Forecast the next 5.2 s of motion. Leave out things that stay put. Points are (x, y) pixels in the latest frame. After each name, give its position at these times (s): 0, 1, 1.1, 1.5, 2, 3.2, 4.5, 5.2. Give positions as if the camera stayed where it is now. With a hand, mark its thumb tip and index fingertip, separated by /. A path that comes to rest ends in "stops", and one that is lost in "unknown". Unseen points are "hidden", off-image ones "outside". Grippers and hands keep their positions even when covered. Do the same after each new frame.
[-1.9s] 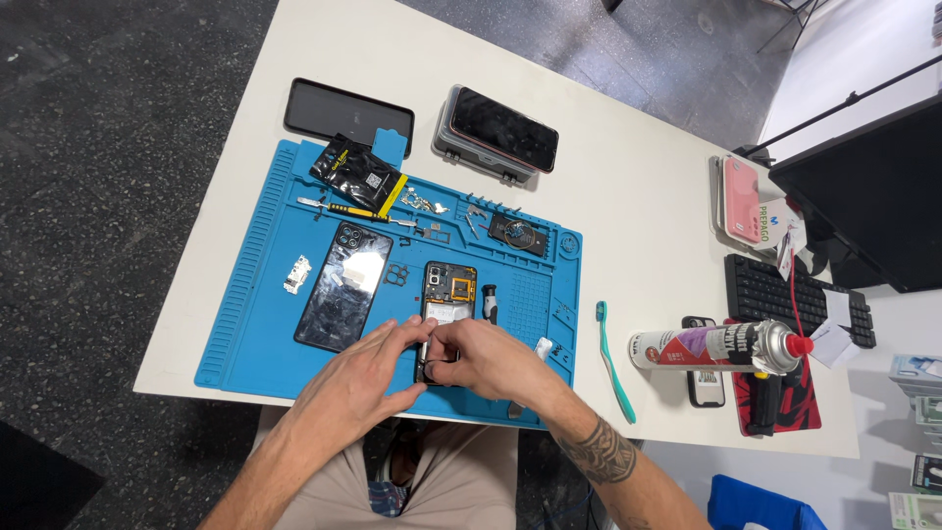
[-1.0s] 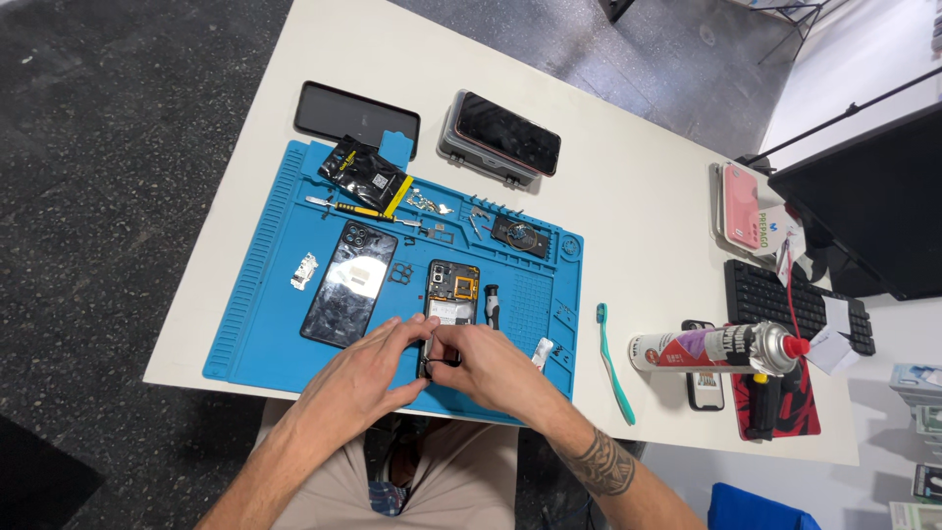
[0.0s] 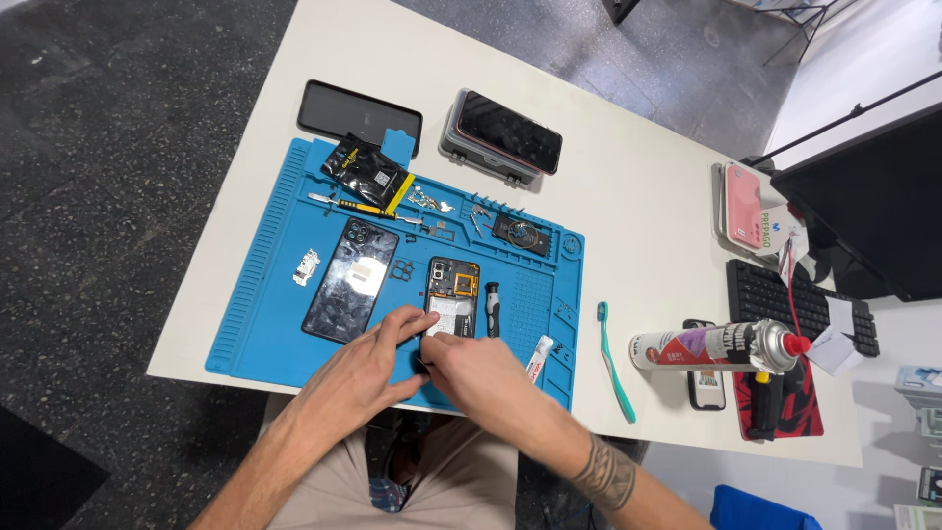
black and silver precision screwdriver: (493, 315) (492, 332) (502, 327) (480, 401) (473, 381) (455, 361) (449, 296) (449, 296)
black tweezers: hidden (531, 306) (531, 306) (531, 306) (531, 306) (531, 306) (531, 306) (436, 351)
right hand: (430, 369)/(441, 367) (481, 347)/(507, 365) (496, 339)/(504, 360) (435, 385)/(444, 366) (434, 373)/(441, 375) (432, 369)/(438, 372) (482, 353)/(528, 394) (429, 355)/(434, 366)

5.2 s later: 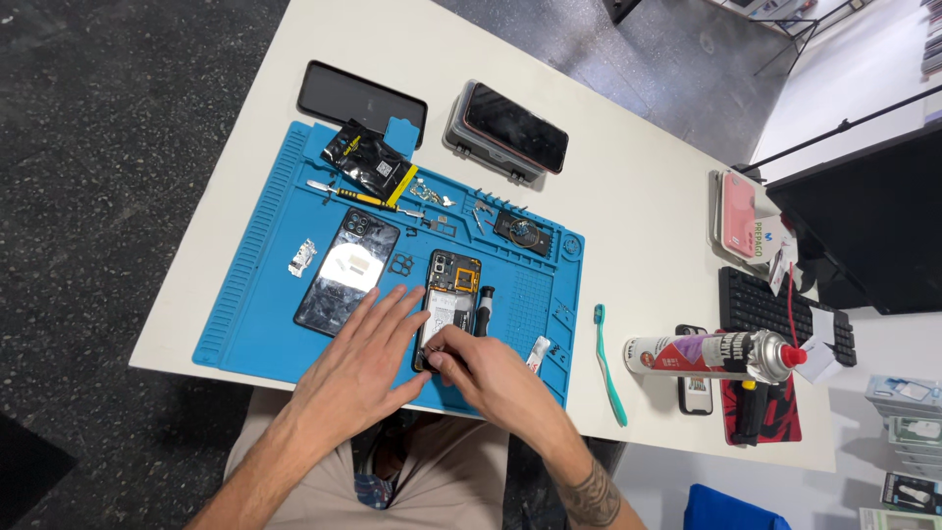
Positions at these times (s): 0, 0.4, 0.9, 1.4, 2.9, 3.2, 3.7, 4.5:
left hand: (429, 373)/(426, 313) (429, 374)/(421, 317) (429, 373)/(423, 318) (427, 372)/(423, 322) (419, 375)/(424, 306) (423, 380)/(421, 293) (428, 381)/(428, 301) (424, 373)/(428, 311)

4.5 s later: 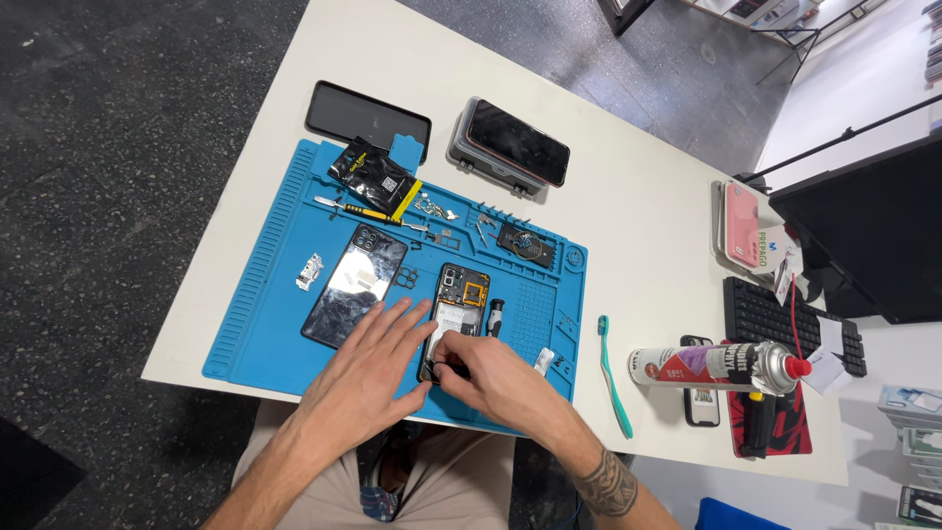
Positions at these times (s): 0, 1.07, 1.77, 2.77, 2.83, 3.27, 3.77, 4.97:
opened smartphone with exposed internals: (456, 322) (456, 322) (456, 322) (456, 322) (456, 322) (456, 322) (456, 322) (479, 313)
black tweezers: (445, 365) (443, 373) (475, 353) (475, 355) (467, 360) (467, 345) hidden hidden
left hand: (431, 383)/(436, 322) (432, 381)/(433, 326) (430, 381)/(432, 322) (430, 380)/(434, 322) (431, 381)/(433, 323) (432, 382)/(433, 319) (427, 381)/(423, 303) (482, 343)/(451, 275)
right hand: (437, 369)/(446, 375) (433, 378)/(437, 377) (462, 358)/(462, 344) (469, 365)/(467, 351) (468, 370)/(464, 352) (459, 350)/(460, 339) (449, 343)/(435, 330) (518, 307)/(532, 312)

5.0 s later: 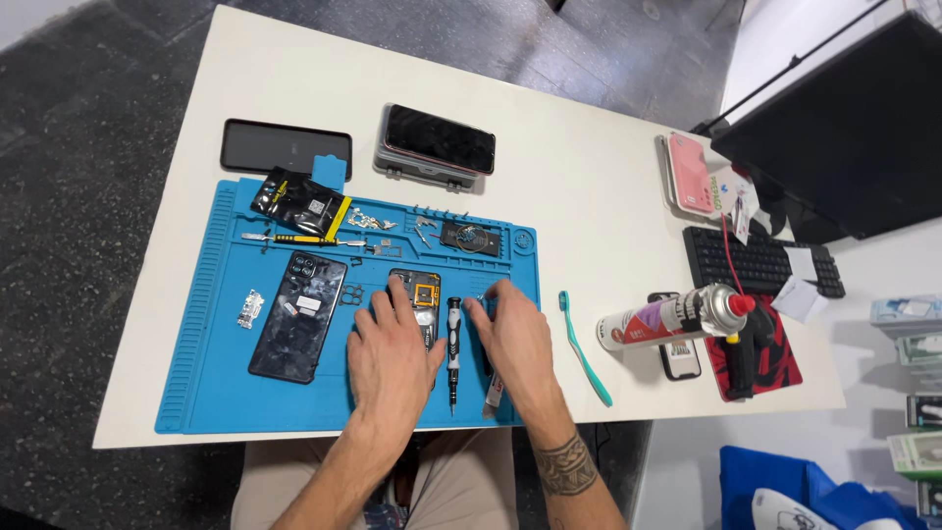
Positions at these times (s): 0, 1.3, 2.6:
opened smartphone with exposed internals: (419, 317) (396, 338) (401, 336)
small white glue tube: (495, 390) (457, 364) hidden
left hand: (441, 344)/(394, 284) (402, 325)/(396, 303) (419, 333)/(398, 319)
right hand: (467, 301)/(485, 303) (446, 366)/(434, 358) (435, 356)/(432, 367)

